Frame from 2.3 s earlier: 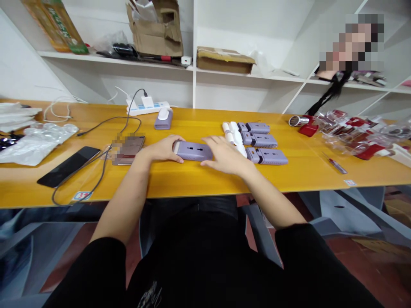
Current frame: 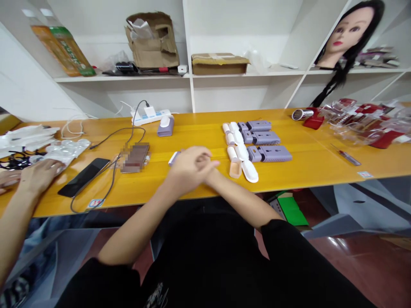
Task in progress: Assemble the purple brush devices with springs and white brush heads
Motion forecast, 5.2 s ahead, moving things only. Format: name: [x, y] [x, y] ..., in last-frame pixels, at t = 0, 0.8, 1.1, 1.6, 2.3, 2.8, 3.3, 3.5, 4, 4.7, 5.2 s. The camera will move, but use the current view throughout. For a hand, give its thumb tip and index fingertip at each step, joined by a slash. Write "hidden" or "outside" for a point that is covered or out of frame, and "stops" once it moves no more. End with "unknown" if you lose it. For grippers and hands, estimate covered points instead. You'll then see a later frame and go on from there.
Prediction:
purple device body: [179, 158] [179, 163] [182, 169] [184, 166] [185, 167] [187, 167] [183, 167] [179, 163] [175, 161] stops
purple end cap: hidden [170, 178] [173, 183] [171, 179] [169, 173] [172, 174] [186, 184] [189, 178] [197, 168] stops
white roller head: [173, 158] [190, 144] [193, 152] [218, 140] [236, 168] stops
left hand: [212, 163]/[208, 159] [186, 159]/[180, 141] [188, 168]/[186, 152] [188, 162]/[191, 151] [195, 159]/[200, 154] [194, 158]/[200, 152] [186, 173]/[187, 154] [186, 164]/[176, 149] [180, 160]/[161, 149] [179, 160]/[161, 149] [178, 160]/[163, 152]
right hand: [171, 165]/[162, 156] [187, 150]/[182, 134] [190, 156]/[189, 154] [214, 136]/[215, 133] [235, 161]/[237, 159] [231, 160]/[235, 156] [186, 184]/[197, 182] [188, 177]/[195, 174] [192, 169]/[198, 158] [191, 174]/[195, 161] [193, 173]/[195, 159]

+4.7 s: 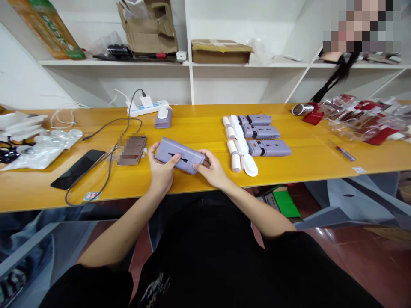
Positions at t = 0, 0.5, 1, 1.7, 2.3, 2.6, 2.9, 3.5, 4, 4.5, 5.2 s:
purple device body: [175, 155] [176, 156] [158, 145] [184, 156] [189, 155] stops
purple end cap: [196, 163] [199, 163] [202, 162] [207, 161] [200, 167] [201, 167] [230, 152] [263, 165] [267, 162] [263, 162] hidden
clear spring insert: hidden hidden hidden [188, 149] [174, 148] [167, 153] [164, 150] [174, 151] [180, 155] [184, 160] [210, 157]
left hand: [179, 153]/[160, 142] [178, 153]/[163, 145] [156, 137]/[144, 138] [185, 150]/[178, 146] [194, 152]/[189, 149] [182, 150]/[172, 150] [170, 141]/[169, 141] [184, 148]/[181, 143] [190, 153]/[188, 147] [193, 155]/[192, 151] [226, 156]/[219, 152]

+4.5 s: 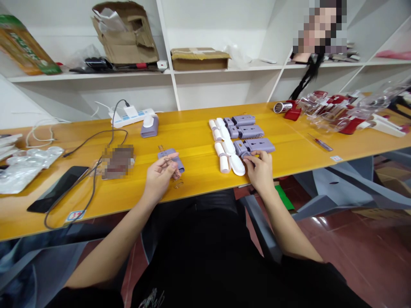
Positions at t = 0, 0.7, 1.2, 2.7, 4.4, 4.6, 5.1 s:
purple device body: [173, 161] [173, 161] [173, 161] [185, 167] [273, 162] stops
clear spring insert: [170, 167] [195, 161] hidden hidden hidden hidden hidden
purple device body: [150, 127] [150, 127] [150, 127] [150, 127] [160, 131] [168, 155] [171, 163]
purple end cap: [149, 134] [149, 134] [149, 134] [149, 134] hidden [152, 154] [159, 160]
white oval brush head: [148, 121] [148, 121] [148, 121] [148, 121] [154, 126] [166, 149] [169, 156]
translucent pink cap: hidden hidden hidden hidden [166, 124] [184, 149] hidden
left hand: [179, 161]/[178, 157] [209, 159]/[204, 155] [258, 172]/[258, 158] [173, 173]/[185, 161] [163, 140]/[153, 134] [162, 160]/[165, 146] [168, 170]/[174, 152]
right hand: [245, 158]/[242, 158] [241, 168]/[239, 159] [283, 152]/[279, 149] [257, 170]/[259, 144] [219, 154]/[208, 138] [183, 155]/[174, 141] [170, 161]/[169, 154]

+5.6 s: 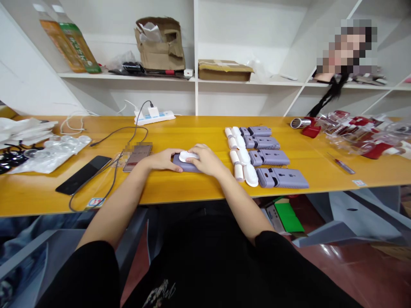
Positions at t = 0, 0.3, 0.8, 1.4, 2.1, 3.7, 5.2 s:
purple device body: [187, 164] [187, 163] [193, 158] [195, 147] [193, 147] [187, 141] [184, 144]
purple end cap: [175, 160] [175, 160] [176, 157] [180, 149] hidden hidden [167, 151]
white oval brush head: [187, 156] [187, 154] [209, 143] [213, 159] [215, 169] stops
translucent pink cap: hidden hidden [209, 157] [208, 144] [202, 146] [227, 118] [224, 116]
left hand: [184, 171]/[190, 156] [183, 171]/[189, 155] [185, 166]/[189, 150] [186, 158]/[188, 143] [196, 162]/[194, 141] [189, 157]/[187, 142] [188, 155]/[192, 147]
right hand: [187, 158]/[186, 154] [186, 156]/[185, 152] [208, 146]/[209, 145] [214, 119]/[220, 119] [201, 165]/[203, 151] [226, 125]/[225, 121] [192, 151]/[195, 146]

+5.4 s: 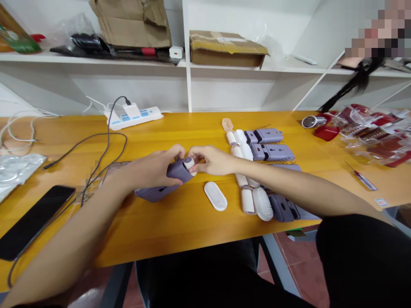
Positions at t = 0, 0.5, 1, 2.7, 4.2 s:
purple device body: [172, 177] [171, 183] [172, 184] [172, 184] [178, 166]
purple end cap: [148, 193] [153, 197] [153, 197] [152, 196] [194, 181]
white roller head: [189, 163] [228, 120] hidden [228, 127] [228, 127]
left hand: [179, 181]/[179, 162] [184, 175]/[181, 164] [183, 174]/[181, 164] [182, 175]/[182, 165] [178, 154]/[164, 151]
right hand: [187, 171]/[191, 164] [225, 118]/[228, 116] unknown

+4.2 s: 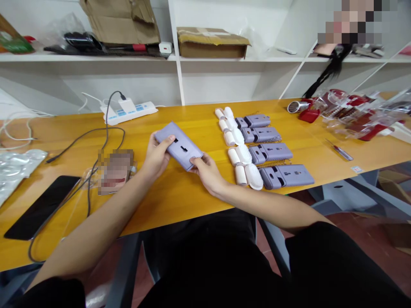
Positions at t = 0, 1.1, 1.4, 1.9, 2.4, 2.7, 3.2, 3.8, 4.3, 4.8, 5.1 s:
purple device body: [176, 143] [155, 141] [175, 153] [184, 163] stops
purple end cap: [192, 159] [199, 164] [202, 164] [202, 163] [196, 164] [204, 153] [241, 100] [235, 110] stops
clear spring insert: hidden [180, 149] [186, 147] [181, 144] [169, 142] [164, 139] [175, 142] [176, 141] [176, 138] [177, 131] [184, 120]
left hand: [175, 135]/[162, 135] [151, 127]/[141, 129] [178, 142]/[170, 139] [186, 150]/[189, 143] [181, 135]/[175, 141] [172, 127]/[169, 138] [181, 133]/[182, 137] [184, 136]/[182, 139] [187, 134]/[181, 137] [188, 139]/[179, 140] [181, 129]/[174, 129]
right hand: [188, 158]/[190, 155] [200, 160]/[200, 156] [205, 160]/[206, 156] [203, 159]/[202, 153] [191, 164]/[200, 154] [200, 153]/[209, 138] [241, 98]/[241, 98] [234, 108]/[240, 106] [207, 99]/[210, 107] [170, 137]/[179, 141] [177, 118]/[177, 123]

